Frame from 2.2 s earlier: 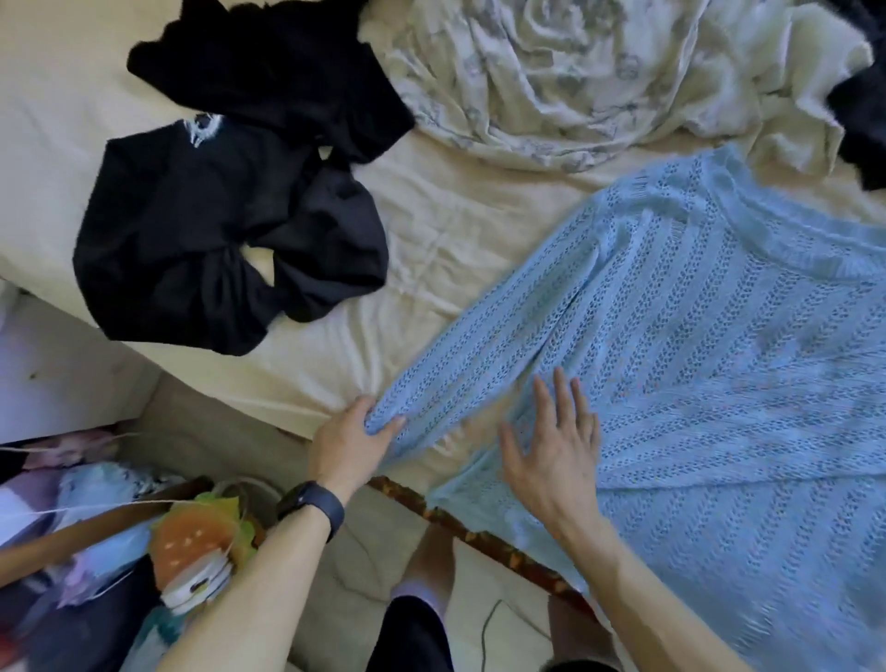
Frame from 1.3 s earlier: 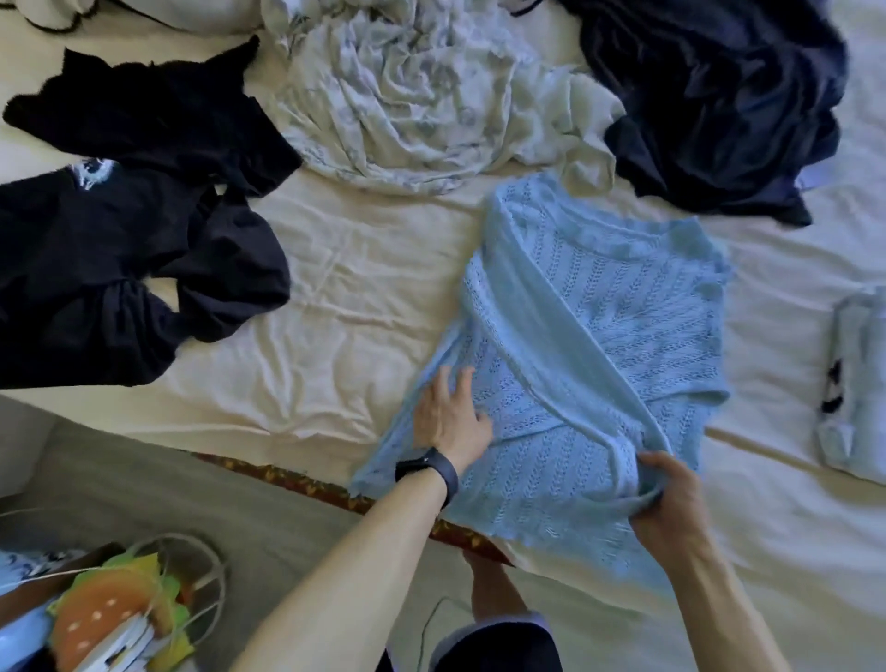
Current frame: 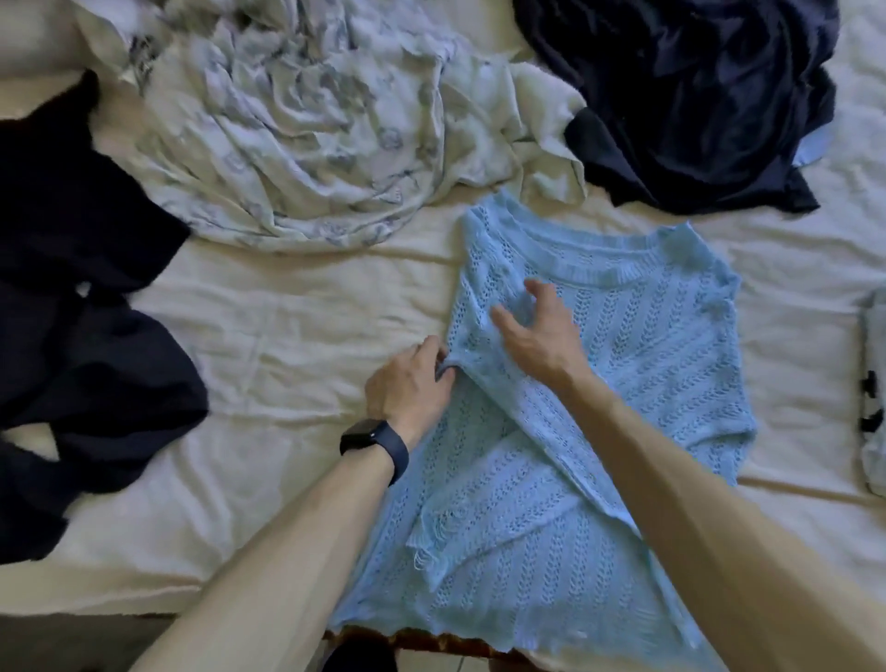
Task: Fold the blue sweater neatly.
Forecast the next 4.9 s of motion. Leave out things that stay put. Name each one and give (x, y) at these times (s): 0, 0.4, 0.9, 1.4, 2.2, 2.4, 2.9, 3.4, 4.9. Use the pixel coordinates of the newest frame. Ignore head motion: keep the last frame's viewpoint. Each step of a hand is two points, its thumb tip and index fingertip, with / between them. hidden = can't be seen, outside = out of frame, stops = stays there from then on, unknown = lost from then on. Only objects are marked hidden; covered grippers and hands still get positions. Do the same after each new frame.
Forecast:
light blue knit sweater: (570, 436) (520, 422) (521, 427) (539, 422) (589, 443) (574, 439) (566, 469) (566, 466) (577, 495)
left hand: (449, 361)/(438, 356) (369, 363)/(367, 356) (377, 348)/(365, 348) (555, 532)/(579, 482) (391, 622)/(355, 588) (382, 579)/(362, 581) (355, 638)/(330, 642) (387, 627)/(389, 647) (347, 650)/(341, 634)
right hand: (491, 303)/(520, 284) (412, 229)/(421, 234) (437, 253)/(450, 246) (655, 593)/(674, 583) (566, 644)/(576, 610) (532, 630)/(530, 643) (528, 639)/(530, 626) (556, 637)/(549, 628) outside

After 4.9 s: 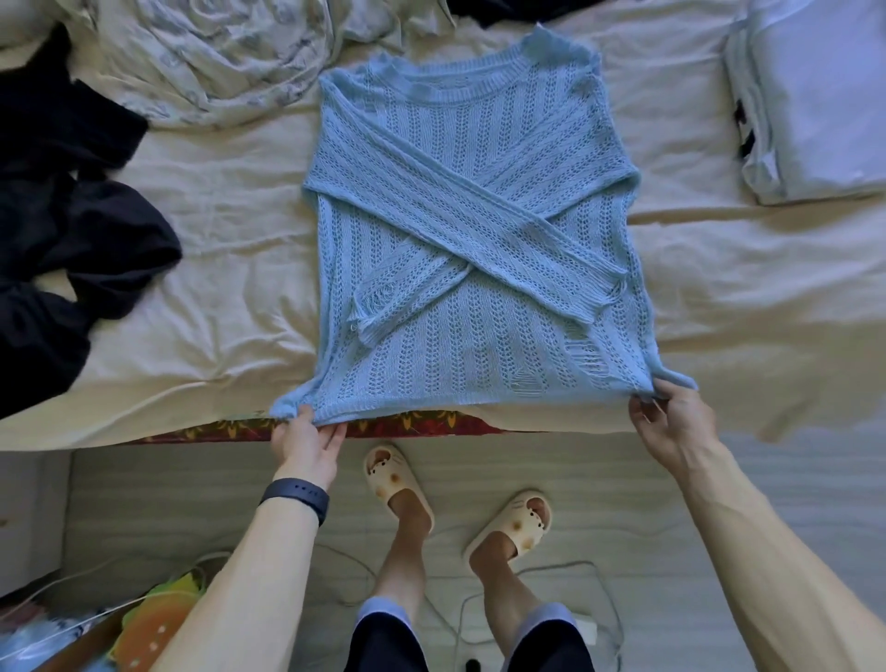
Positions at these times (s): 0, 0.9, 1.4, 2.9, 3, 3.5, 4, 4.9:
light blue knit sweater: (473, 236) (492, 228) (469, 179) (474, 168) (474, 166) (471, 172) (473, 158) (469, 147)
left hand: (312, 407)/(309, 403) (242, 336)/(240, 323) (287, 124)/(290, 122) (372, 104)/(363, 90) (364, 105)/(351, 90) (369, 104)/(349, 96) (341, 71)/(328, 81) (326, 212)/(302, 247)
right hand: (648, 385)/(653, 372) (740, 299)/(743, 286) (634, 109)/(640, 110) (570, 85)/(578, 75) (576, 71)/(580, 71) (582, 91)/(586, 76) (588, 32)/(591, 35) (614, 177)/(633, 214)

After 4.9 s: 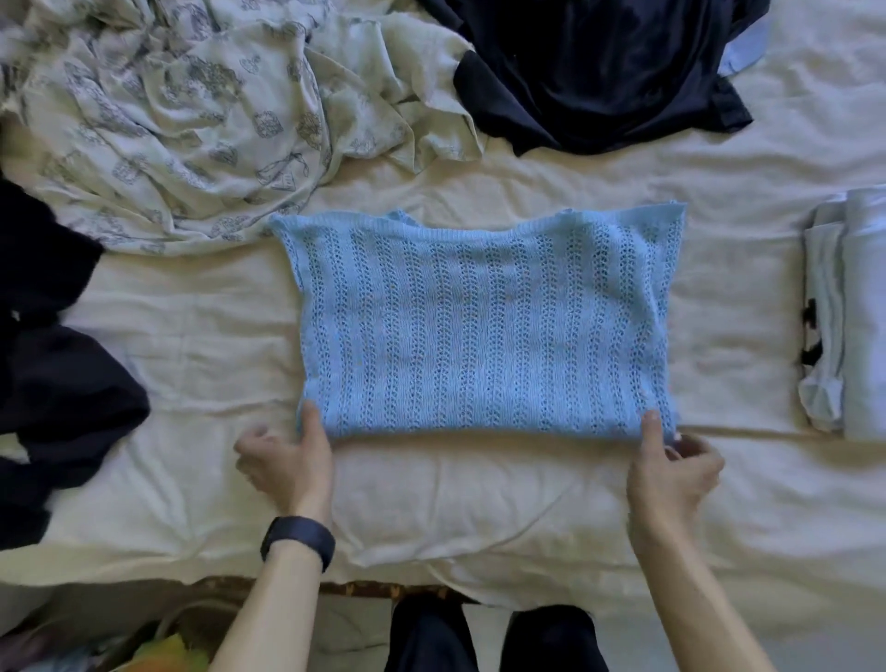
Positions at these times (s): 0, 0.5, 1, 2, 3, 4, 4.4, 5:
light blue knit sweater: (485, 328) (480, 345) (479, 361) (478, 356) (463, 349) (549, 370) (487, 363) (366, 366)
left hand: (311, 403)/(284, 429) (256, 431)/(267, 434) (436, 412)/(410, 365) (343, 222)/(337, 233) (549, 403)/(537, 348) (694, 422)/(696, 404) (626, 428)/(631, 410) (289, 447)/(296, 445)
right hand: (651, 409)/(664, 432) (673, 441)/(682, 434) (529, 407)/(561, 369) (605, 221)/(608, 222) (620, 348)/(642, 300) (688, 319)/(668, 348) (630, 290)/(641, 280) (324, 281)/(353, 254)

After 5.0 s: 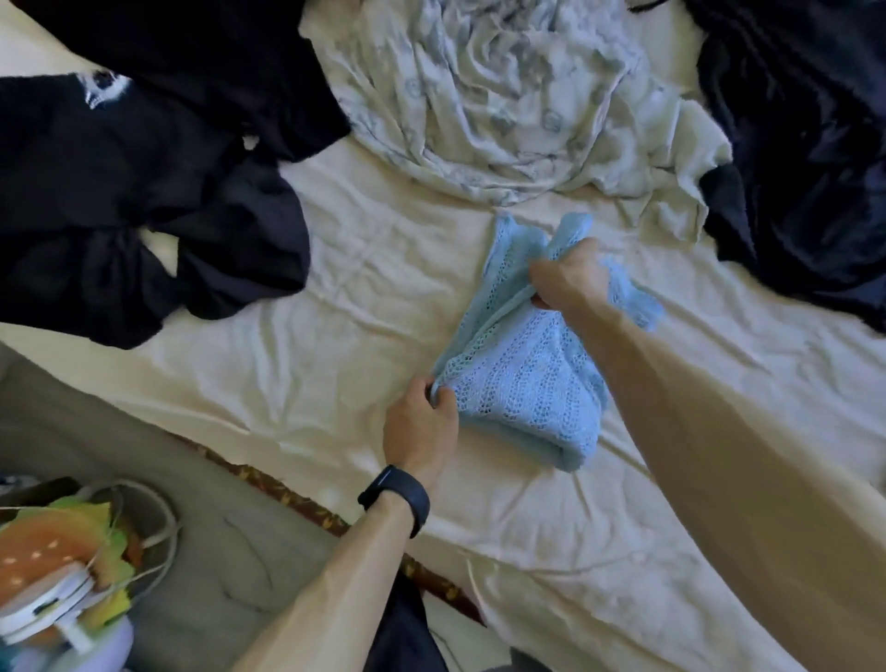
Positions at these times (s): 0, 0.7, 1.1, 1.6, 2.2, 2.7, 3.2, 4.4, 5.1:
light blue knit sweater: (533, 353) (530, 333) (530, 347) (534, 358) (533, 348) (533, 348) (533, 348) (516, 483) (509, 610)
left hand: (439, 385)/(439, 387) (463, 338)/(442, 315) (524, 255)/(500, 250) (636, 325)/(625, 304) (606, 359)/(612, 313) (540, 391)/(543, 352) (557, 306)/(572, 264) (407, 527)/(405, 504) (392, 620)/(414, 606)
right hand: (538, 266)/(565, 259) (552, 382)/(566, 373) (551, 427)/(569, 438) (555, 438)/(549, 449) (600, 430)/(623, 430) (571, 325)/(596, 294) (537, 403)/(592, 386) (566, 597)/(578, 594) outside

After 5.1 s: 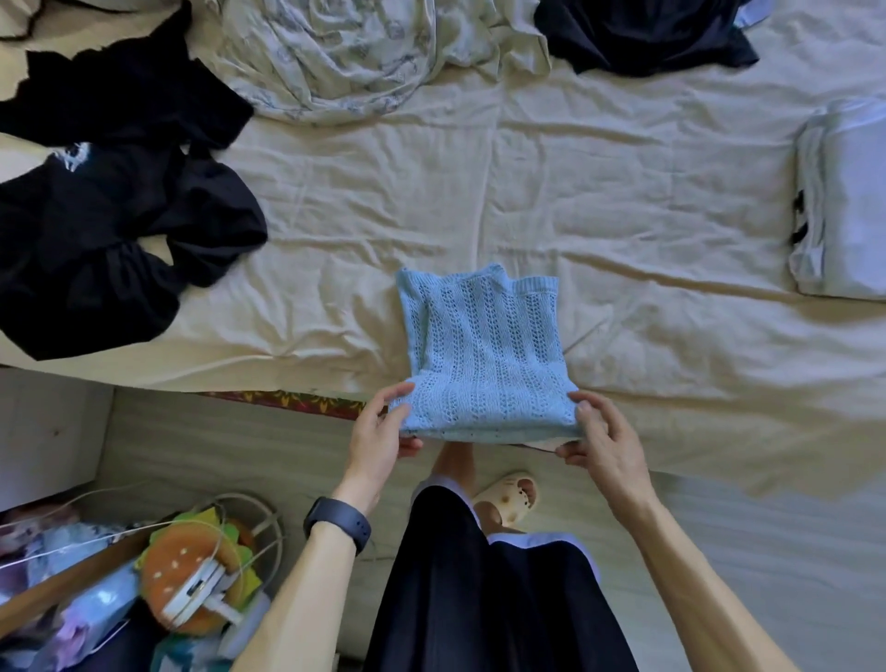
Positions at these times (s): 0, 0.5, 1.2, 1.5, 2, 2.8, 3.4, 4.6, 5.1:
light blue knit sweater: (485, 360) (479, 304) (480, 282) (472, 286) (472, 286) (485, 288) (864, 155) outside outside
left hand: (406, 405)/(415, 385) (401, 269)/(400, 287) (452, 270)/(433, 247) (487, 308)/(476, 263) (430, 292)/(409, 267) (428, 270)/(425, 265) (818, 71)/(823, 63) outside outside
right hand: (576, 404)/(566, 392) (560, 269)/(561, 294) (540, 258)/(549, 261) (499, 282)/(505, 257) (517, 288)/(543, 270) (548, 293)/(552, 268) outside outside (863, 216)/outside

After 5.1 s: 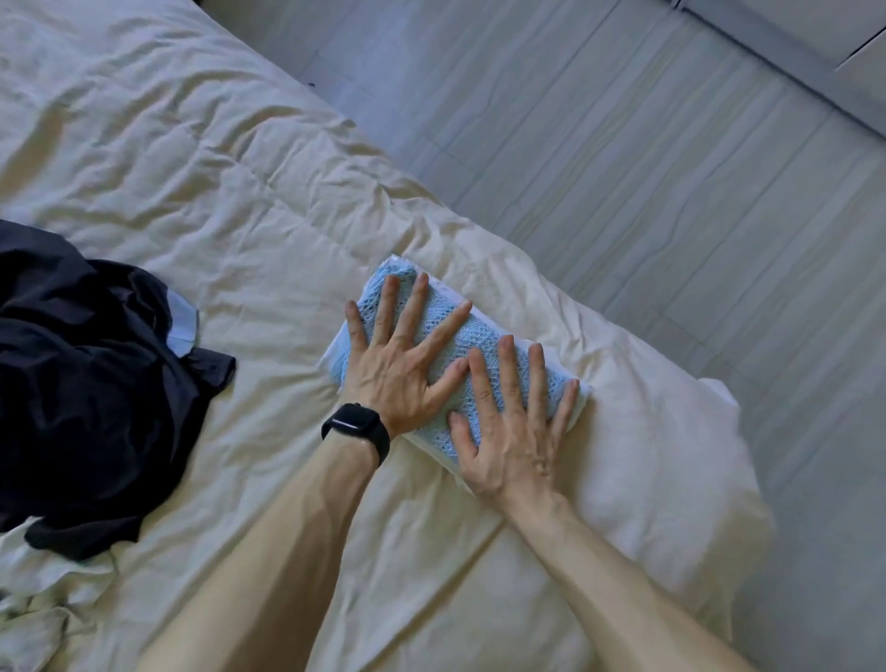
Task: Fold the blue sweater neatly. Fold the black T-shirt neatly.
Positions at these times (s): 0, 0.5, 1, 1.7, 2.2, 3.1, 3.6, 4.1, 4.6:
left hand: (464, 357)/(459, 300) (455, 353)/(452, 294) (364, 354)/(355, 288) unknown
right hand: (459, 410)/(484, 350) (452, 402)/(485, 348) (526, 454)/(535, 386) unknown

